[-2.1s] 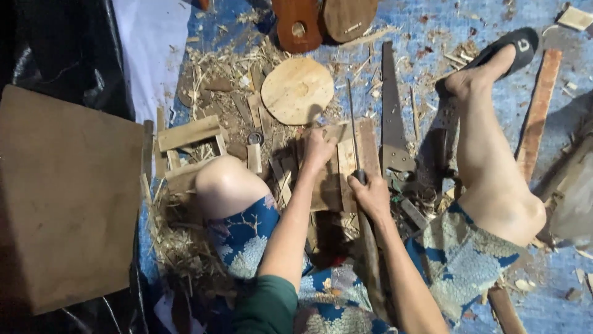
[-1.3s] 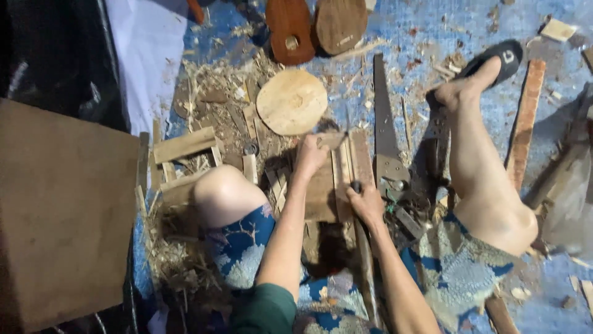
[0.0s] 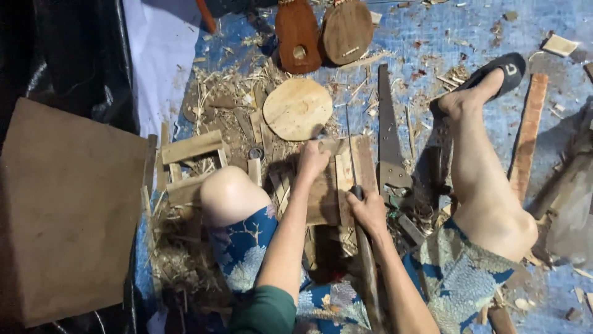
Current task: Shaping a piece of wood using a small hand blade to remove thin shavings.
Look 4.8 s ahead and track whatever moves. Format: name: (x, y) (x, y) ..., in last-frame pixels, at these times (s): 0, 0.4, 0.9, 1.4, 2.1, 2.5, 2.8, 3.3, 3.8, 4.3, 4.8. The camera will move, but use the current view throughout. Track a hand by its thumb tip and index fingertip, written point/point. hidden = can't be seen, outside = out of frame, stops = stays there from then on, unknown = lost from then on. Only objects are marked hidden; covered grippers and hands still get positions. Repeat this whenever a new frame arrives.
left hand: (328, 153)/(328, 152) (330, 150)/(329, 144) (328, 151)/(330, 150) (329, 153)/(333, 145) (316, 145)/(314, 132) (317, 147)/(317, 139) (324, 146)/(325, 144) (325, 152)/(322, 140) (329, 154)/(328, 159) (333, 151)/(330, 153) (328, 147)/(325, 145)
right hand: (346, 193)/(352, 200) (346, 194)/(350, 203) (344, 190)/(349, 200) (350, 198)/(353, 200) (346, 195)/(350, 196) (345, 193)/(348, 191) (343, 194)/(342, 191) (340, 201)/(338, 195) (339, 198)/(342, 192) (336, 196)/(340, 187) (344, 200)/(348, 199)

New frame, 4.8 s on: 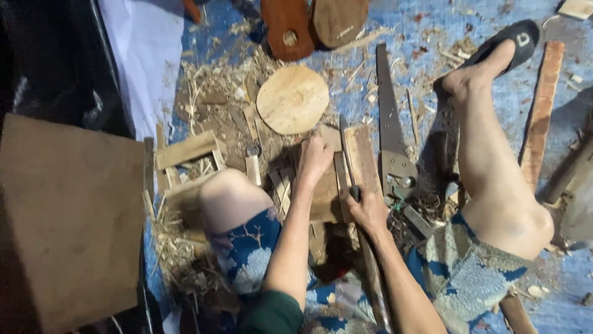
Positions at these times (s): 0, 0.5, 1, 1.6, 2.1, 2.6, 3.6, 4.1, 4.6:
small flat rectangular wood piece: (328, 137) (322, 141) (345, 165) (342, 149) (328, 141) (323, 129) (327, 131) (327, 125) (322, 126)
long wooden-handled knife: (358, 207) (369, 204) (384, 203) (379, 207) (374, 205) (365, 205) (354, 208) (357, 202) (353, 205)
left hand: (328, 143)/(326, 141) (309, 134)/(294, 122) (339, 136)/(318, 114) (337, 156)/(338, 145) (323, 149)/(314, 140) (314, 124)/(316, 121) (311, 99)/(315, 109) (305, 93)/(311, 106) (298, 99)/(305, 106)
right hand: (348, 197)/(352, 195) (354, 196)/(356, 193) (370, 185)/(377, 187) (363, 189)/(365, 189) (362, 191)/(364, 192) (350, 196)/(351, 196) (339, 200)/(341, 195) (344, 194)/(343, 187) (343, 194)/(342, 191)

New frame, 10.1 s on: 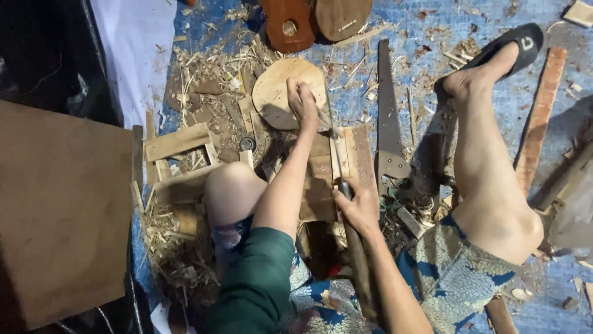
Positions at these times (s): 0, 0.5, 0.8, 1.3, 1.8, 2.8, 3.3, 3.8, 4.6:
small flat rectangular wood piece: (321, 116) (322, 120) (321, 116) (324, 121) (319, 118) (325, 117) (334, 124) (328, 132) (329, 144)
long wooden-handled knife: (347, 204) (353, 200) (347, 200) (354, 199) (349, 200) (352, 196) (354, 195) (356, 194) (356, 189)
left hand: (303, 82)/(305, 87) (300, 88)/(303, 92) (302, 83)/(304, 90) (298, 86)/(302, 95) (296, 85)/(298, 92) (304, 90)/(304, 97) (338, 104)/(321, 90) (334, 135)/(333, 124) (329, 144)/(332, 132)
right hand: (332, 194)/(336, 187) (339, 190)/(340, 185) (335, 190)/(335, 186) (344, 187)/(345, 183) (336, 192)/(336, 185) (341, 185)/(345, 184) (343, 186)/(348, 183) (342, 187)/(345, 186) (344, 185)/(351, 167)

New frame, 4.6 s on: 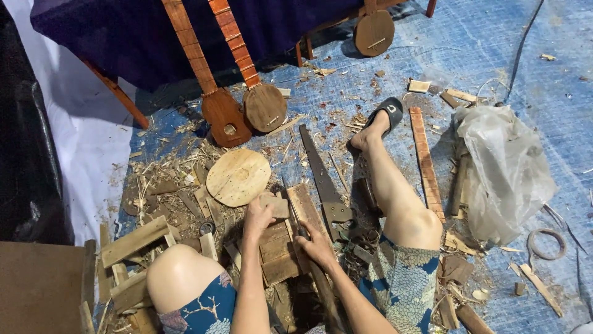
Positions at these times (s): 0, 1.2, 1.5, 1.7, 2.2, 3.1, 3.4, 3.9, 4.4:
small flat rectangular wood piece: (274, 207) (262, 193) (269, 192) (271, 190) (271, 190) (270, 195) stops
pink digital timer: hidden hidden hidden outside outside outside outside (570, 328) (555, 314)
left hand: (274, 207)/(275, 196) (262, 194)/(255, 185) (268, 194)/(260, 182) (271, 195)/(261, 185) (267, 196)/(255, 186) (267, 200)/(251, 192) (267, 199)/(252, 191) (270, 198)/(258, 188) (269, 199)/(250, 190)
right hand: (295, 240)/(298, 223) (290, 238)/(293, 229) (296, 235)/(299, 227) (298, 232)/(303, 223) (331, 227)/(334, 213) outside outside (546, 315)/outside (516, 296)/(589, 291)

